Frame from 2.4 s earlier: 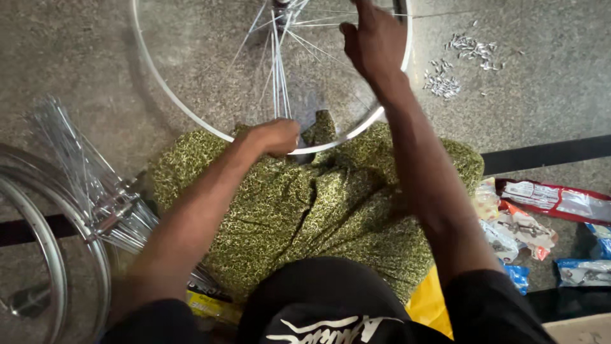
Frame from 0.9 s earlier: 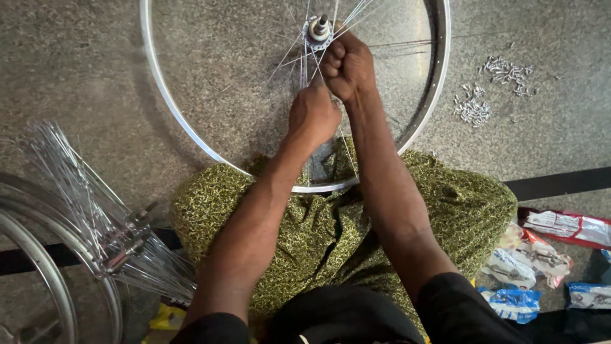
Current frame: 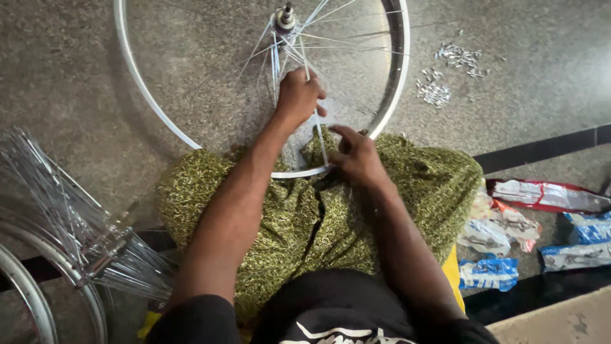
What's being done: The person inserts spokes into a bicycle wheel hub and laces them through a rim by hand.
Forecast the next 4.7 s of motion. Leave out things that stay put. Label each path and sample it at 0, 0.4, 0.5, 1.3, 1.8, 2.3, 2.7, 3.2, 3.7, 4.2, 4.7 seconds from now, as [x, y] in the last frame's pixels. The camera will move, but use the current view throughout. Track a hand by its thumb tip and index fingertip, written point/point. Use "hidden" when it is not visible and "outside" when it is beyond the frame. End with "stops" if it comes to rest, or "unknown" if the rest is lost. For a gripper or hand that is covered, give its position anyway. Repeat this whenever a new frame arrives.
silver bicycle wheel with hub and spokes: [272, 33] [287, 26] [285, 30] [267, 47] [265, 48] [264, 46] [262, 44] [266, 42] [266, 37] [263, 34] [260, 30]
left hand: [316, 81]/[319, 87] [341, 136]/[336, 141] [343, 132]/[339, 134] [353, 104]/[350, 107] [356, 104]/[349, 106] [352, 106]/[342, 108] [348, 116]/[338, 122] [359, 125]/[351, 132] [357, 119]/[344, 132] [349, 115]/[338, 128] [347, 125]/[340, 133]
right hand: [338, 147]/[338, 125] [406, 129]/[398, 117] [416, 124]/[408, 116] [371, 141]/[370, 139] [361, 136]/[366, 135] [357, 132]/[368, 128] [358, 136]/[368, 131] [358, 133]/[366, 133] [354, 136]/[364, 132] [349, 139]/[359, 136] [390, 123]/[386, 114]

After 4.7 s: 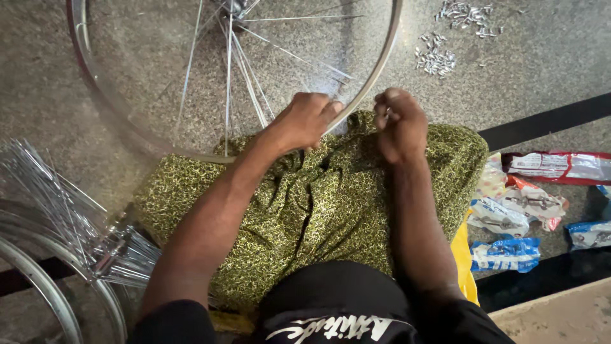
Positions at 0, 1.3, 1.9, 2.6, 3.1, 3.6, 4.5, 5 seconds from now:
silver bicycle wheel with hub and spokes: [234, 19] [241, 21] [255, 32] [241, 39] [245, 36] [251, 27] [247, 29] [253, 30]
left hand: [336, 111]/[331, 120] [321, 111]/[322, 112] [330, 108]/[327, 109] [327, 102]/[321, 105] [329, 107]/[323, 111] [334, 117]/[328, 127] [330, 120]/[324, 129] [346, 127]/[339, 139]
right hand: [382, 104]/[377, 95] [361, 99]/[358, 99] [397, 107]/[395, 99] [343, 131]/[344, 134] [342, 129]/[354, 127] [340, 130]/[355, 125] [341, 132]/[355, 127] [346, 137]/[360, 128]

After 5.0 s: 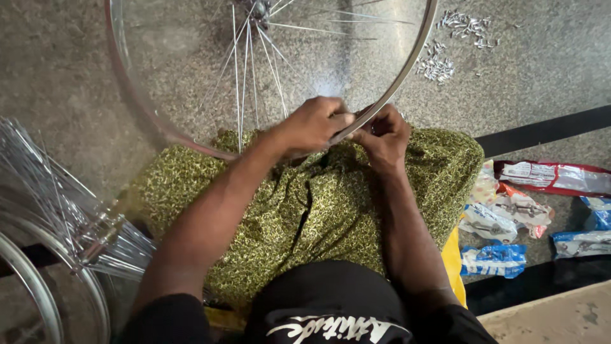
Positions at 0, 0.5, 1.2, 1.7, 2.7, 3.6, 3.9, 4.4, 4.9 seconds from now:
silver bicycle wheel with hub and spokes: [265, 19] [264, 24] [265, 26] [260, 23] [253, 12] outside outside outside outside
left hand: [353, 122]/[344, 134] [349, 116]/[338, 132] [329, 86]/[332, 102] [342, 117]/[335, 125] [300, 141]/[287, 145] [310, 43]/[294, 40] outside outside [286, 39]/[303, 47]
right hand: [352, 132]/[366, 124] [354, 128]/[366, 121] [360, 132]/[363, 126] [408, 100]/[401, 87] [399, 82]/[392, 80] [385, 85]/[382, 82] [382, 81]/[379, 79] [375, 81]/[372, 82] [376, 82]/[372, 83]

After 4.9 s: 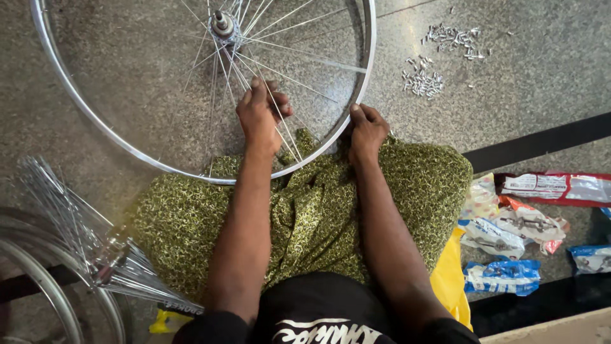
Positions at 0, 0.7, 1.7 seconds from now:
silver bicycle wheel with hub and spokes: [212, 34] [215, 62] [225, 36]
left hand: [255, 79]/[274, 84] [296, 149]/[298, 152] unknown
right hand: [354, 107]/[352, 107] [372, 97]/[367, 93] [272, 124]/[275, 134]

